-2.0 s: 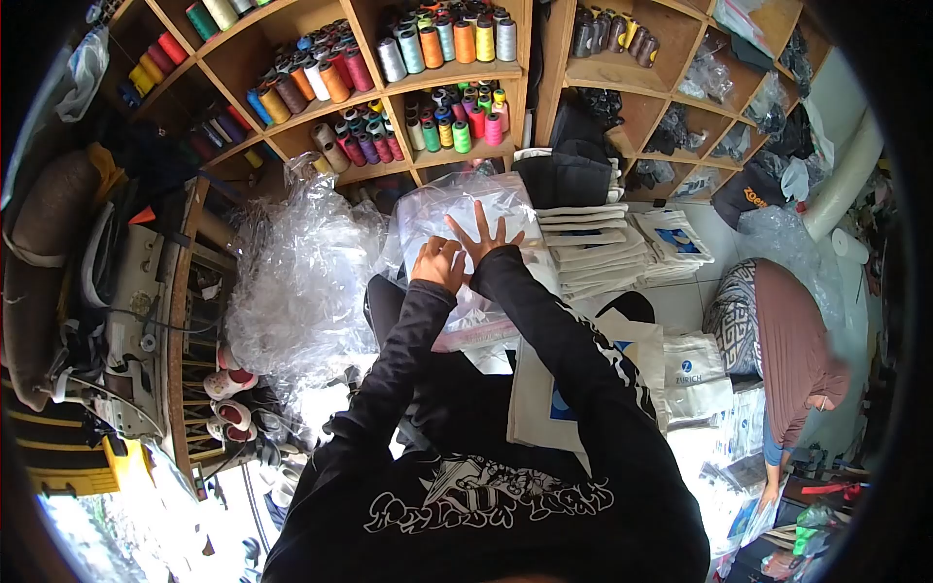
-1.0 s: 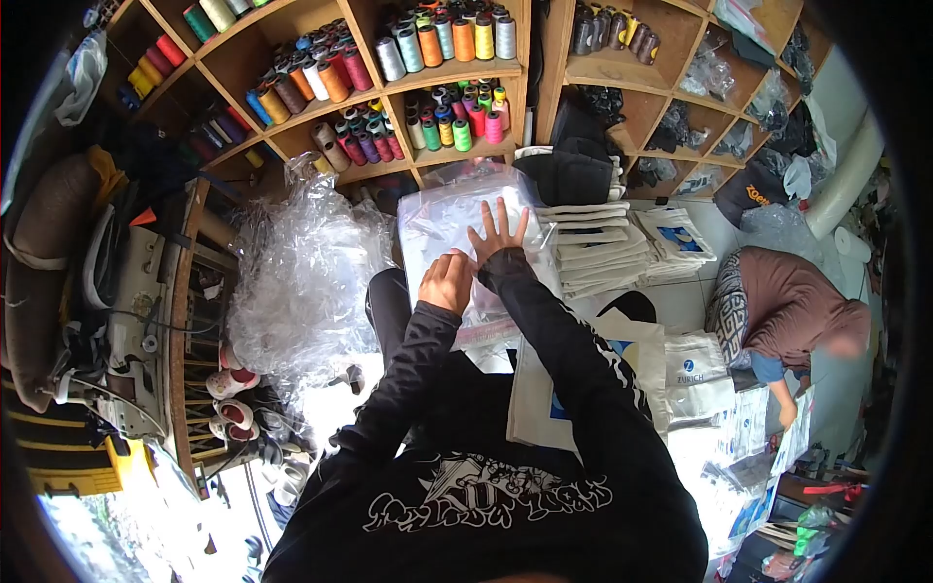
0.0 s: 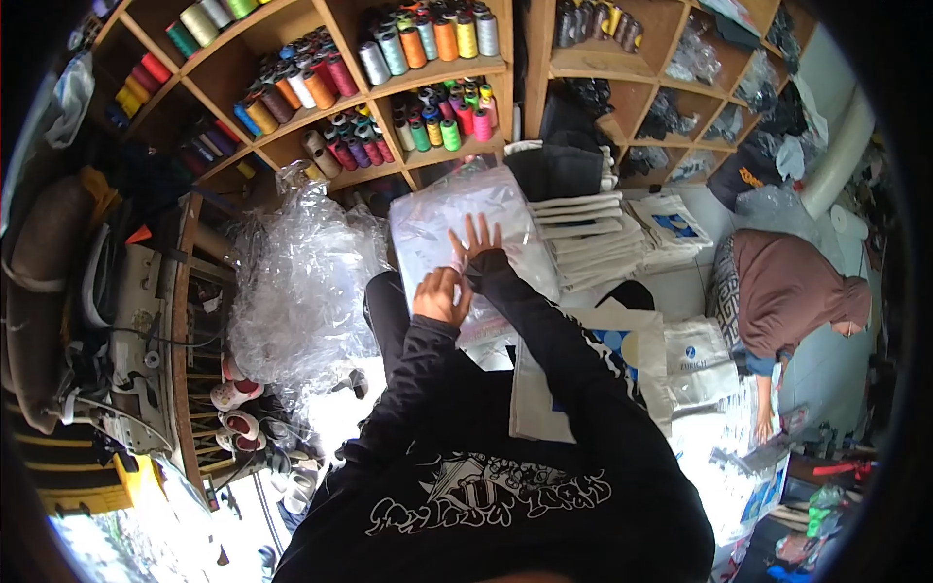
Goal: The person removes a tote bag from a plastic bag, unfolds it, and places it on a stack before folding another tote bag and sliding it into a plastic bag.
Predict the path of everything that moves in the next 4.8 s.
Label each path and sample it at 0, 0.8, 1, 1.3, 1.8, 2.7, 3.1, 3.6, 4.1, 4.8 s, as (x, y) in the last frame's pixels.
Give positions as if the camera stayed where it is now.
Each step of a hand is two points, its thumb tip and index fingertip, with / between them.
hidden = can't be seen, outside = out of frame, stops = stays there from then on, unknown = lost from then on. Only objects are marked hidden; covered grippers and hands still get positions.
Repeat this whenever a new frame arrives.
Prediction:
cream tote bag with blue print: (595, 372) (589, 374) (590, 372) (593, 374) (599, 374) (648, 349) (672, 360) (601, 393) (581, 402) (572, 329)
clear plastic bag: (466, 245) (490, 250) (490, 250) (491, 250) (487, 250) (491, 251) (493, 252) (490, 251) (484, 248) (474, 245)
right hand: (452, 266)/(454, 230) (625, 393)/(665, 375) (630, 389)/(672, 362) (611, 347)/(621, 294) (624, 349)/(625, 328) (725, 362)/(723, 341) (729, 407)/(721, 373) (624, 401)/(626, 390) (591, 443)/(608, 404) (613, 363)/(608, 333)

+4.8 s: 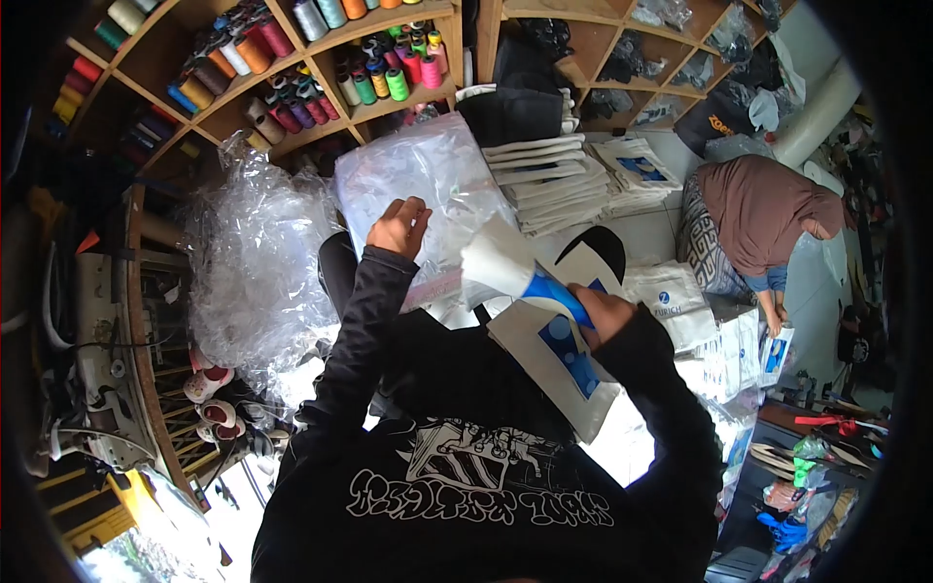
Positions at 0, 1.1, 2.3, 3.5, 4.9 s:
cream tote bag with blue print: (536, 284) (468, 234) (446, 206) (458, 201) (462, 204)
clear plastic bag: (423, 197) (406, 181) (402, 157) (406, 76) (399, 36)
left hand: (427, 214)/(421, 209) (439, 211)/(436, 201) (426, 215)/(420, 209) (378, 193)/(368, 174) (327, 180)/(327, 176)
right hand: (585, 319)/(578, 286) (489, 255)/(496, 234) (486, 242)/(467, 200) (485, 208)/(497, 182) (491, 227)/(538, 169)

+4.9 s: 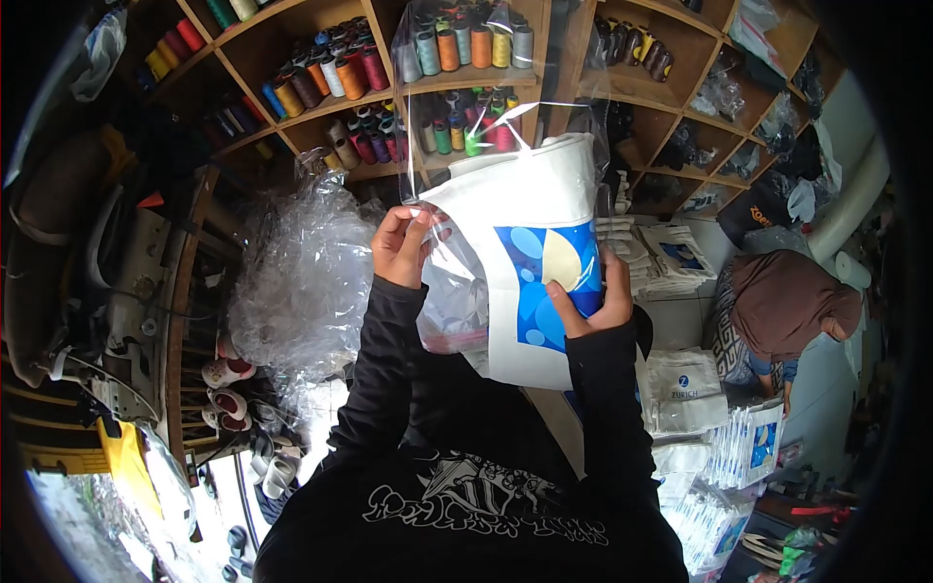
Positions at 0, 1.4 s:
cream tote bag with blue print: (532, 265) (518, 301)
left hand: (420, 218)/(420, 215) (466, 259)/(461, 218)
right hand: (553, 288)/(597, 247) (619, 285)/(634, 225)

